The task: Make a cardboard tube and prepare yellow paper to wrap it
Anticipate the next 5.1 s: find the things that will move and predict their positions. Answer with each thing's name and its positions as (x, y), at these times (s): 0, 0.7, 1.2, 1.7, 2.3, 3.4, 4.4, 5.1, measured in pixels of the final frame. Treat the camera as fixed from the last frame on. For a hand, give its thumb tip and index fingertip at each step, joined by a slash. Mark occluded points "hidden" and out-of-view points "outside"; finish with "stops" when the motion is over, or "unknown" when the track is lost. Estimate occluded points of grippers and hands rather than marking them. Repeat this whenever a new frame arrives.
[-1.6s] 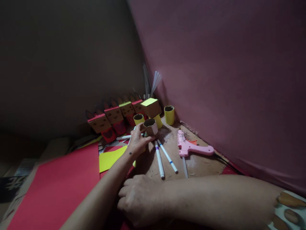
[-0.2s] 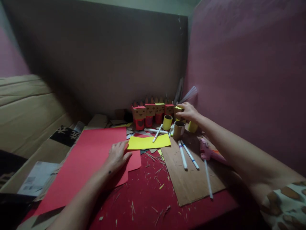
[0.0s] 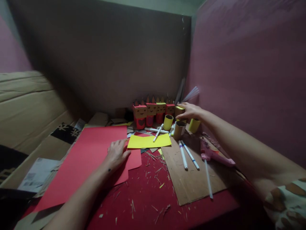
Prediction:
yellow paper strip: (149, 141) (149, 141) (149, 141) (149, 141) (149, 141) (149, 141) (143, 142) (140, 150)
left hand: (129, 150)/(128, 140) (127, 149)/(127, 140) (127, 148)/(126, 140) (127, 148)/(126, 140) (127, 148)/(125, 140) (127, 147)/(127, 139) (134, 148)/(138, 138) (131, 146)/(127, 142)
right hand: (178, 117)/(178, 105) (174, 107)/(184, 109) (176, 107)/(185, 110) (177, 106)/(186, 108) (176, 105)/(184, 106) (179, 127)/(174, 123) (157, 144)/(154, 141) (152, 155)/(151, 154)

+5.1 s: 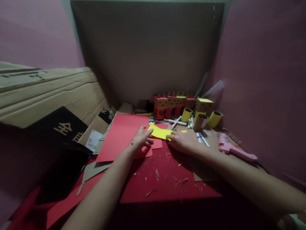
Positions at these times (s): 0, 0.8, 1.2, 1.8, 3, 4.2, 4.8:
yellow paper strip: (162, 133) (165, 131) (169, 119) (166, 126) (108, 119) (98, 126) (98, 126)
left hand: (154, 129)/(149, 126) (156, 127)/(152, 125) (164, 121)/(162, 123) (165, 134)/(165, 133) (100, 129)/(100, 128) (154, 130)/(155, 122) (161, 138)/(163, 134)
right hand: (171, 139)/(169, 139) (177, 138)/(175, 137) (185, 128)/(177, 127) (172, 136)/(176, 141) (173, 144)/(177, 149) (173, 149)/(177, 154) (173, 149)/(177, 153)

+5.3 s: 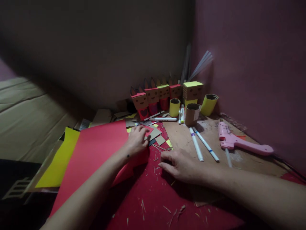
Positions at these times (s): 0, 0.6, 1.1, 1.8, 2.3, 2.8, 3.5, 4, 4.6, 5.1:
L-shaped cardboard scrap: (154, 134) hidden hidden (138, 141) (127, 157) stops
stack of pink and yellow paper: hidden hidden hidden hidden hidden (123, 216) (149, 181) (141, 171) outside (148, 210)
large yellow paper sheet: hidden hidden hidden hidden hidden hidden hidden hidden outside (148, 210)
left hand: (148, 138)/(148, 132) (144, 136)/(143, 137) (145, 133)/(141, 131) (140, 130)/(139, 134) (149, 180)/(150, 173) outside/(51, 229) (129, 199)/(131, 179) unknown
right hand: (161, 165)/(166, 170) (161, 165)/(166, 169) (160, 165)/(163, 168) (161, 165)/(165, 169) (166, 156)/(160, 158) (172, 143)/(170, 141) (179, 150)/(174, 131) unknown

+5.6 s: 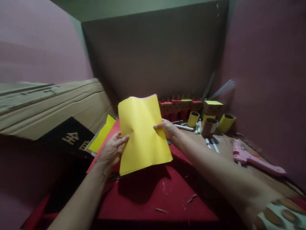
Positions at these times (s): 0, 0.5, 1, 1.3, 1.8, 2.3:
stack of pink and yellow paper: (142, 134) (140, 142) (140, 141) (140, 141) (140, 142) (141, 146)
large yellow paper sheet: (142, 134) (140, 142) stops
left hand: (131, 136)/(130, 132) (126, 137)/(122, 141) unknown
right hand: (153, 128)/(149, 122) (163, 145)/(158, 135) (194, 124)/(189, 120) (167, 154)/(162, 147) (161, 159)/(159, 160) (163, 150)/(162, 154)

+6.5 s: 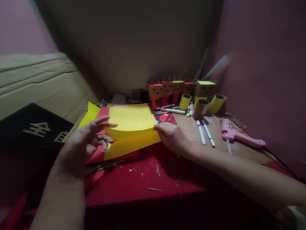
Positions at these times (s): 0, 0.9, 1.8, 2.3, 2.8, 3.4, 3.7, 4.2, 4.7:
brown cardboard tube with white label: (201, 109) (201, 109) (201, 109) (205, 104) (191, 119) (171, 140) (166, 144) (166, 142) (171, 148)
large yellow paper sheet: (131, 121) (141, 152) (137, 138) (132, 140) (131, 146) (129, 145) (130, 145) (134, 142) (132, 144)
right hand: (160, 131)/(154, 133) (168, 163)/(155, 159) (162, 129)/(150, 127) (188, 117)/(180, 114) unknown

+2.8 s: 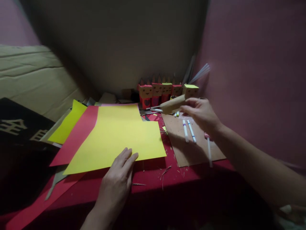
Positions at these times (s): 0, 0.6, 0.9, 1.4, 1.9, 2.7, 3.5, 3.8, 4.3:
brown cardboard tube with white label: (176, 118) (156, 138) (151, 141) (151, 140) (156, 145) (151, 150) (152, 150) (152, 151) (151, 147)
large yellow paper sheet: (117, 144) (116, 144) (117, 143) (120, 140) (118, 142) (122, 139) stops
left hand: (132, 165)/(138, 155) (137, 159)/(138, 156) (138, 155)/(139, 156) (136, 152)/(137, 152) (136, 157)/(137, 149) (141, 156)/(142, 152) (140, 156)/(140, 154) stops

